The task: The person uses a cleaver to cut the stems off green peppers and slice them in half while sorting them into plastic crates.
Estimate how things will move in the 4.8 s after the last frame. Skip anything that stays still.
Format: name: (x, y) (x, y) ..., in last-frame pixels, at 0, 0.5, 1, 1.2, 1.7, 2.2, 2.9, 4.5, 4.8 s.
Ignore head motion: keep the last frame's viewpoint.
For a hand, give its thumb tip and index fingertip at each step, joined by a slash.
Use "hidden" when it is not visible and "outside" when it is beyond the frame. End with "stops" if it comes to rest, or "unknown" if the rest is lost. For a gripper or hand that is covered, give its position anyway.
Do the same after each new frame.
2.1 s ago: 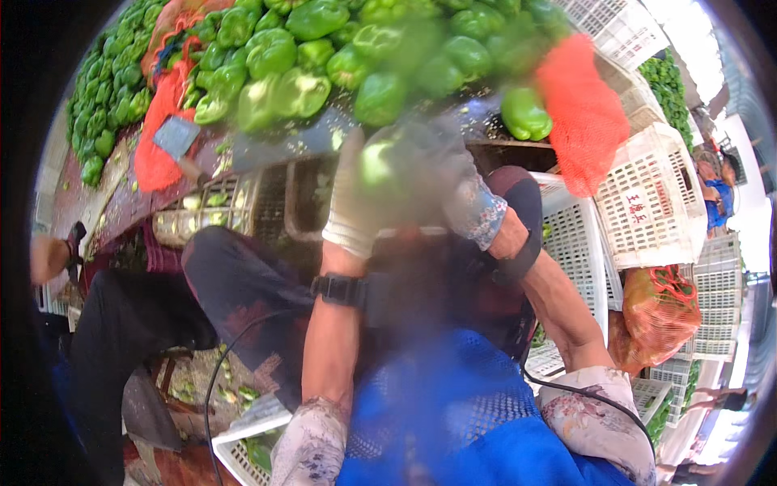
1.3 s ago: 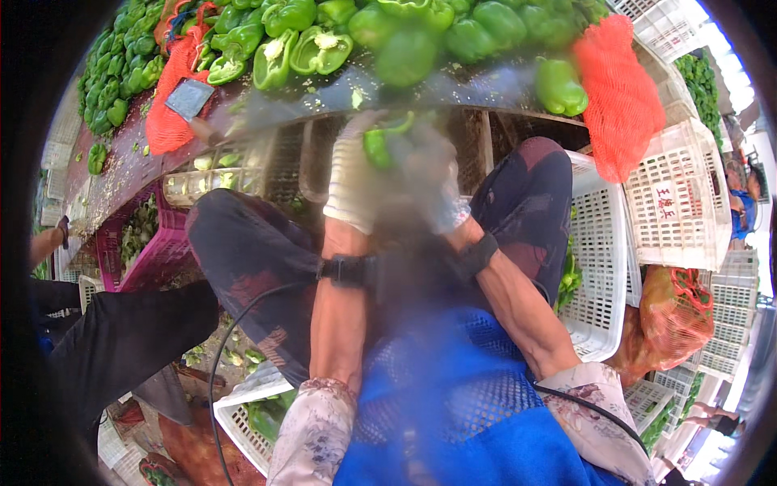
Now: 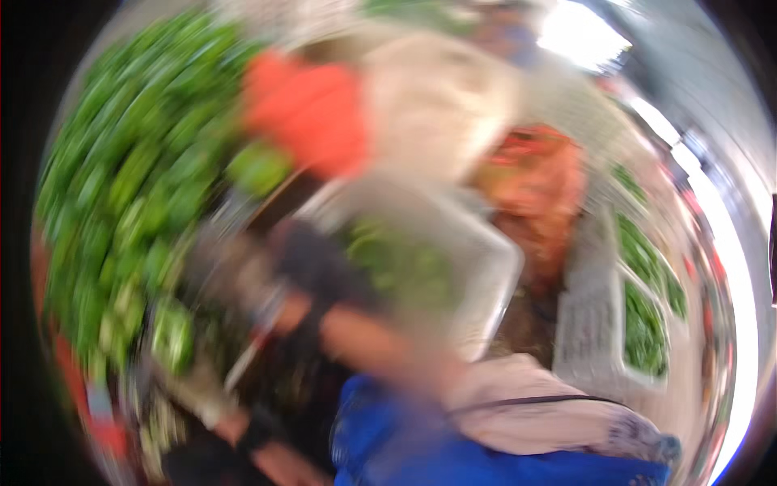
wide green pepper half: (171, 334) (167, 359) (188, 354) (194, 342) (180, 352) (191, 350) (185, 357) (183, 323) hidden
left hand: (149, 335)/(158, 308) (145, 366)/(140, 336) (163, 355)/(167, 330) (170, 346)/(172, 323) (173, 352)/(153, 338) (166, 355)/(166, 334) (160, 361)/(160, 335) (174, 320)/(171, 300) (175, 320)/(183, 309)
right hand: (205, 300)/(187, 279) (184, 361)/(169, 346) (188, 345)/(186, 339) (194, 344)/(198, 342) (190, 309)/(186, 297) (202, 351)/(201, 343) (195, 312)/(192, 308) (183, 314)/(172, 291) (273, 167)/(277, 135)

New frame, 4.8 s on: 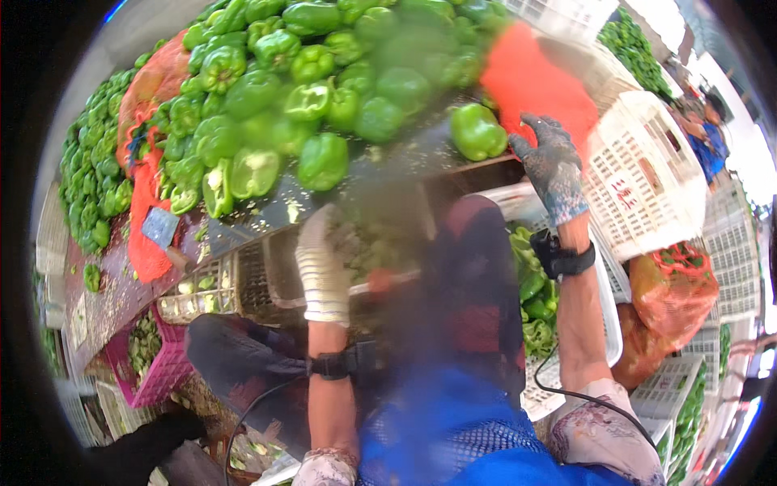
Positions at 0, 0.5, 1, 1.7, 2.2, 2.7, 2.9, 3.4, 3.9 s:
cleaver with wooden handle: (161, 228) (161, 228) (162, 228) (203, 227) (315, 139) (390, 59) (393, 78) (379, 85) (379, 85)
narrow green pepper half: (217, 190) (217, 190) (217, 190) (217, 185) (218, 182) (236, 201) (238, 221) (250, 248) (262, 273)
left hand: (320, 212)/(333, 206) (349, 154)/(318, 141) (194, 232)/(182, 236) (244, 259)/(240, 248) (233, 186)/(219, 192) (229, 220)/(221, 217) (230, 246)/(227, 241) (243, 246)/(245, 217) (230, 251)/(259, 217)
right hand: (505, 143)/(522, 116) (435, 129)/(457, 99) (308, 206)/(309, 178) (251, 258)/(234, 248) (344, 197)/(346, 188) (392, 96)/(395, 93) (395, 111)/(406, 105) (291, 241)/(258, 219) (298, 288)/(269, 259)

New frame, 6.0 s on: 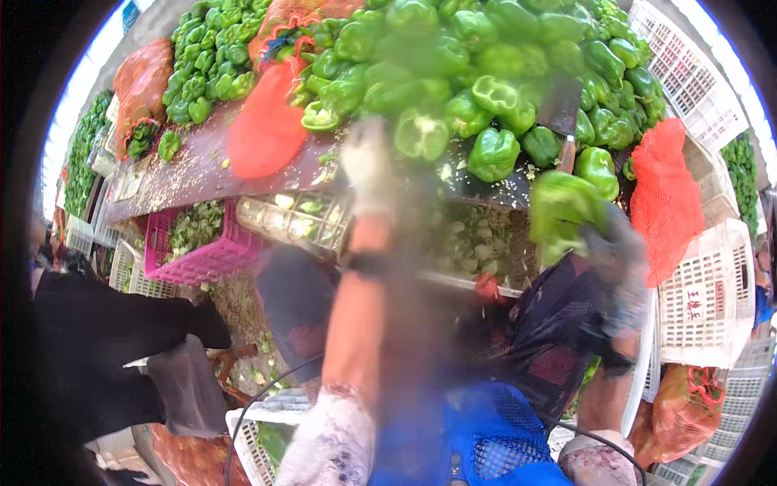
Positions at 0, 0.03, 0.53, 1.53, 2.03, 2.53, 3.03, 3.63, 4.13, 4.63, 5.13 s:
cleaver with wooden handle: (561, 112) (561, 112) (565, 112) (429, 153) (396, 173) (393, 145) (400, 149) (408, 150) (396, 150) (364, 181) (439, 143)
narrow green pepper half: (566, 213) (593, 221) hidden hidden hidden hidden hidden hidden hidden hidden hidden
green bell pepper: (348, 89) (348, 89) (386, 89) (388, 155) (364, 168) (355, 149) (315, 141) (304, 146) stops
green bell pepper: hidden hidden hidden hidden hidden hidden hidden (335, 85) (358, 159) (355, 160) (363, 150)
left hand: (393, 120)/(394, 117) (373, 105)/(375, 107) (367, 95)/(358, 106) (366, 151)/(358, 139) (354, 159)/(351, 150) (333, 145)/(329, 145) (294, 141)/(285, 143) (326, 83)/(327, 87) (343, 158)/(340, 173) (343, 165)/(336, 188) (399, 167)/(345, 152)
right hand: (582, 226)/(589, 201) (609, 233)/(615, 210) (562, 169)/(577, 158) (454, 221)/(462, 167) (431, 208)/(431, 183) (428, 183)/(429, 154) (435, 196)/(437, 159) (448, 218)/(443, 179) (428, 195)/(427, 170) (395, 223)/(399, 200) (454, 229)/(460, 186)

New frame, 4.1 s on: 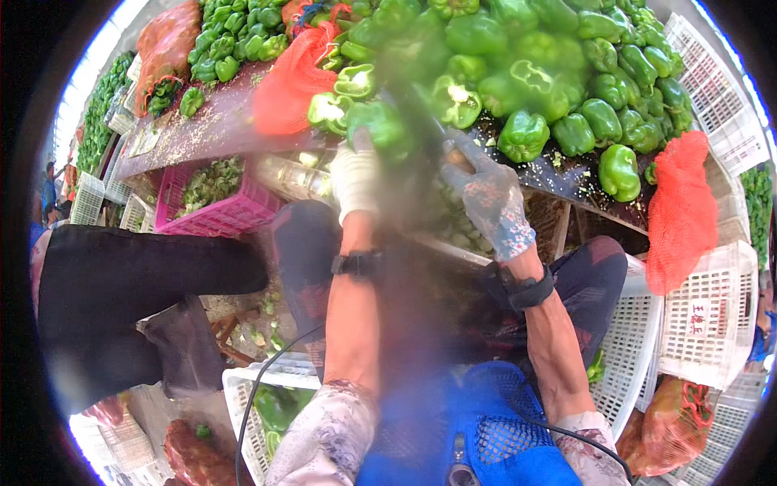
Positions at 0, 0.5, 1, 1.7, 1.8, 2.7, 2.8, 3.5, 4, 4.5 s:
cleaver with wooden handle: (420, 119) (386, 148) (465, 117) (533, 90) (547, 91) (582, 89) (532, 98) (476, 149) (471, 133) (478, 120)
green bell pepper: (379, 129) (375, 129) (386, 119) (347, 83) stops
green bell pepper: hidden hidden hidden hidden (435, 23) (453, 113) (453, 132) (454, 140) (450, 117) (445, 104)
left hand: (364, 126)/(359, 141) (364, 133)/(354, 157) (420, 139)/(368, 119) (426, 59)/(414, 39) (475, 43)/(453, 19) (487, 137)/(445, 79) (487, 169)/(449, 106) (471, 166)/(441, 131) (464, 146)/(453, 136) (445, 137)/(439, 123)
right hand: (449, 167)/(449, 143) (412, 194)/(417, 172) (471, 204)/(481, 162) (548, 161)/(561, 130) (558, 174)/(573, 142) (581, 182)/(599, 149) (549, 188)/(567, 149) (490, 202)/(494, 166) (471, 177)/(471, 156) (499, 186)/(499, 152)

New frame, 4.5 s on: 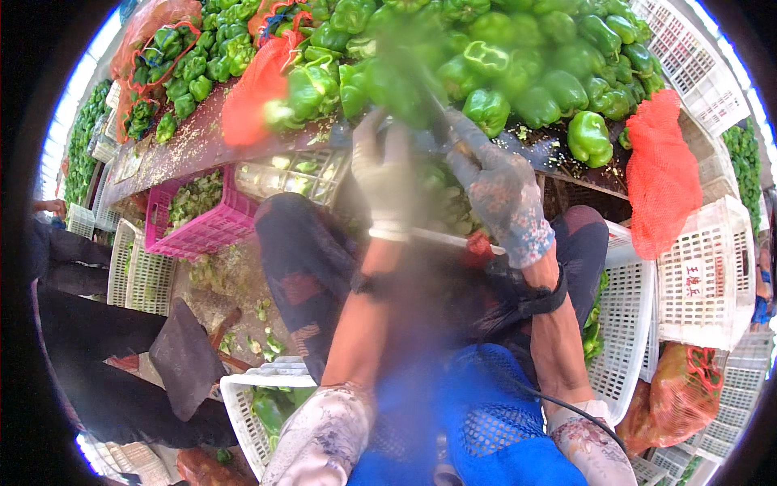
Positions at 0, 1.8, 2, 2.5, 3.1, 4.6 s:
cleaver with wooden handle: (430, 100) (538, 86) (548, 89) (544, 90) (515, 96) (451, 130)
green bell pepper: hidden (410, 103) (354, 62) (313, 71) (321, 73) (321, 73)
green bell pepper: hidden hidden hidden hidden (422, 92) (419, 119)
left hand: (401, 121)/(396, 109) (403, 104)/(371, 84) (353, 72)/(320, 57) (384, 38)/(370, 32) (450, 101)/(406, 82) (417, 105)/(408, 108)
right hand: (458, 160)/(455, 128) (554, 155)/(564, 135) (550, 161)/(567, 135) (545, 164)/(563, 140) (524, 174)/(541, 141) (473, 190)/(480, 159)

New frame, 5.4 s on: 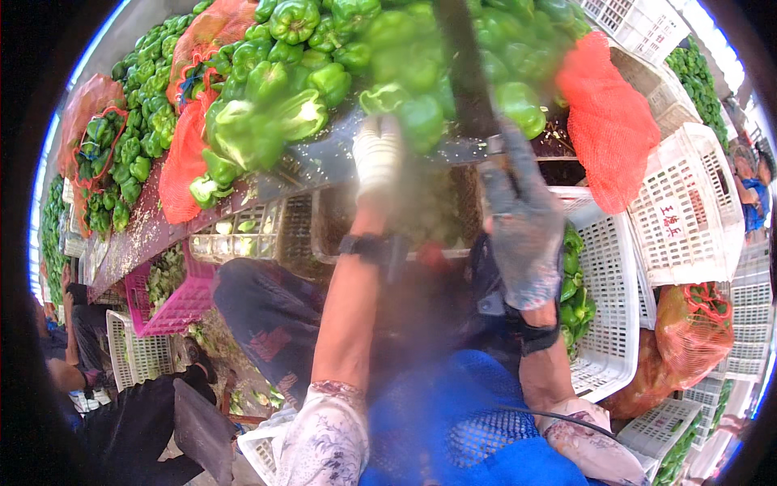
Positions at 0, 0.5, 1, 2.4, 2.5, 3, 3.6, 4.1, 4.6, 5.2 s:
cleaver with wooden handle: (467, 70) (440, 113) (418, 148) (383, 138) (387, 127) (404, 107) (384, 122) (401, 130) (363, 110) (300, 84)
green bell pepper: (419, 122) (433, 113) (382, 110) hidden hidden hidden hidden hidden hidden hidden
green bell pepper: (294, 21) (294, 21) (294, 21) (298, 20) (297, 17) (367, 112) (371, 123) (364, 123) hidden hidden
large green bell pepper: hidden hidden hidden hidden hidden hidden hidden hidden (304, 89) (291, 152)
left hand: (391, 112)/(388, 111) (420, 103)/(405, 106) (418, 115)/(394, 108) (300, 0)/(288, 6) (292, 4)/(287, 8) (350, 104)/(334, 109) (349, 115)/(344, 120) (341, 122)/(336, 121) (329, 92)/(267, 96) (282, 111)/(245, 84)
right hand: (479, 167)/(492, 125) (445, 167)/(446, 153) (460, 210)/(463, 179) (413, 194)/(410, 170) (421, 186)/(415, 169) (437, 174)/(442, 128) (409, 168)/(409, 152) (440, 187)/(437, 152) (395, 169)/(393, 128) (339, 132)/(334, 96)

